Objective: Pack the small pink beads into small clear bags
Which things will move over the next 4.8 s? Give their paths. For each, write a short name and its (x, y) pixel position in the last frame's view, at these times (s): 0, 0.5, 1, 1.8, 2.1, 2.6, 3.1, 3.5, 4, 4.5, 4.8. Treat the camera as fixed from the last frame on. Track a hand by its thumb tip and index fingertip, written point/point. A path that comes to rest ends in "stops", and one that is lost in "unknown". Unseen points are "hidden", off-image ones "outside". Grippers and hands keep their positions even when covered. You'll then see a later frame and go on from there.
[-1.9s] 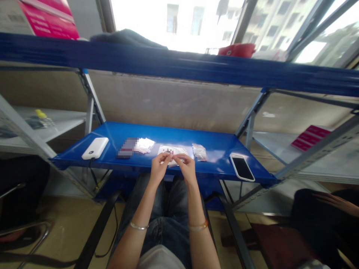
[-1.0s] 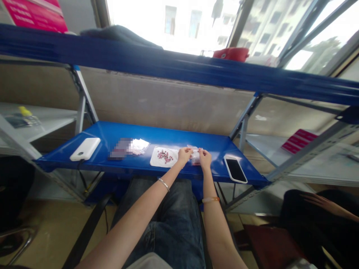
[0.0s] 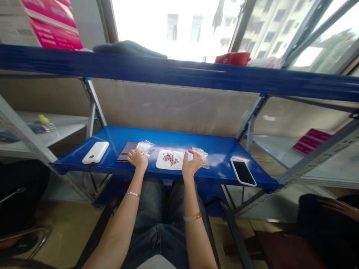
small clear zip bag: hidden (134, 152) (157, 153) (174, 156) (170, 156) (169, 154) (170, 159) (169, 165) (158, 162) (160, 164) (164, 166)
left hand: (143, 152)/(140, 152) (139, 153)/(136, 149) (156, 156)/(155, 156) (171, 161)/(171, 162) (170, 161)/(170, 165) (168, 161)/(168, 163) (171, 164)/(172, 164) (167, 176)/(174, 160) (164, 164)/(158, 155) (166, 168)/(161, 156) (171, 167)/(165, 157)
right hand: (188, 153)/(189, 151) (179, 160)/(178, 159) (164, 160)/(163, 159) (174, 160)/(170, 161) (173, 161)/(170, 161) (175, 160)/(175, 157) (171, 165)/(171, 157) (167, 173)/(167, 163) (178, 164)/(178, 163) (174, 163)/(174, 163) (171, 160)/(171, 160)

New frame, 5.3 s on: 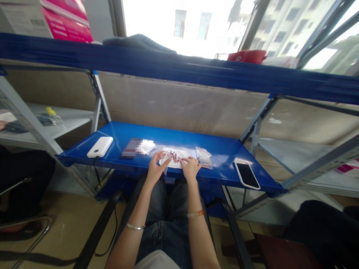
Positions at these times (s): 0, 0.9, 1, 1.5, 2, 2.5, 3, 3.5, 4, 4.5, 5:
right hand: (182, 160)/(182, 160) (183, 155)/(180, 153) (182, 156)/(181, 155) (180, 158)/(180, 157) (171, 152)/(170, 152) (177, 161)/(180, 162) (177, 152)/(177, 153) (176, 154)/(177, 155) (178, 158)/(179, 160) (171, 151)/(172, 153) (178, 158)/(180, 159)

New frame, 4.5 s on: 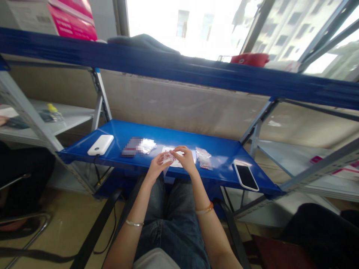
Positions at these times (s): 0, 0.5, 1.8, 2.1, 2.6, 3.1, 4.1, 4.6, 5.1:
small clear zip bag: (167, 162) (167, 162) (172, 163) (174, 161) (175, 161) (177, 163) stops
left hand: (173, 162)/(169, 153) (172, 161)/(168, 153) (172, 156)/(170, 155) (170, 154)/(168, 155) (169, 154)/(169, 155) (173, 157)/(173, 156) stops
right hand: (172, 150)/(172, 152) (179, 158)/(180, 159) (177, 159)/(177, 156) (184, 156)/(183, 157) (183, 158)/(182, 158) (183, 158)/(182, 158) (179, 160)/(178, 159) stops

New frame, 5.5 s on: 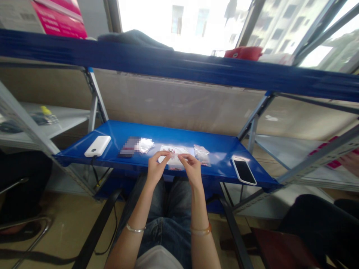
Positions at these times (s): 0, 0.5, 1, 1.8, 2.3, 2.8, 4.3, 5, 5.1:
small clear zip bag: (175, 162) (175, 163) (180, 164) (202, 159) (203, 158) (206, 161) stops
small clear zip bag: hidden hidden hidden hidden hidden (133, 149) (181, 155) stops
left hand: (171, 155)/(171, 156) (173, 156)/(174, 155) (177, 157)/(178, 156) (199, 165)/(200, 154) (166, 151)/(167, 146) (139, 150)/(137, 151) (177, 160)/(179, 157) (177, 160)/(178, 160) (176, 159)/(177, 159)
right hand: (180, 156)/(179, 156) (178, 157)/(177, 156) (186, 157)/(182, 157) (207, 154)/(211, 149) (207, 153)/(208, 149) (187, 155)/(184, 153) (180, 158)/(176, 158) (180, 157)/(177, 161) (179, 158)/(177, 162)

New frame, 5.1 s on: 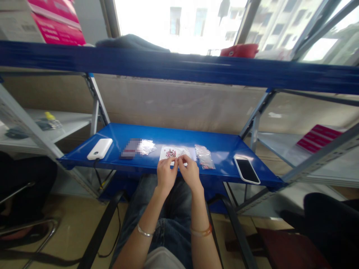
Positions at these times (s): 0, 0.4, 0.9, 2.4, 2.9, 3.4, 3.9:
small clear zip bag: (181, 155) (179, 156) (175, 157) (171, 161) (170, 168) (168, 166) (165, 162)
left hand: (177, 160)/(177, 160) (176, 161)/(177, 162) (171, 158)/(172, 161) (174, 170)/(173, 151) (176, 175)/(177, 160) (175, 172)/(172, 160) (172, 165)/(165, 155)
right hand: (179, 159)/(178, 163) (180, 160)/(179, 164) (177, 161)/(177, 166) (174, 168)/(175, 158) (175, 168)/(174, 163) (179, 161)/(178, 161) (181, 158)/(181, 158)

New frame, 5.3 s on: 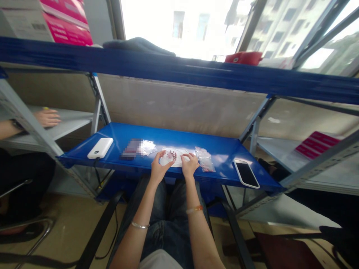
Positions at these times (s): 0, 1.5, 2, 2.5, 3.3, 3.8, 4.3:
right hand: (183, 155)/(183, 156) (177, 156)/(177, 158) (168, 153)/(168, 154) (172, 159)/(174, 159) (167, 151)/(169, 154) (172, 157)/(174, 158) (174, 157)/(174, 158)

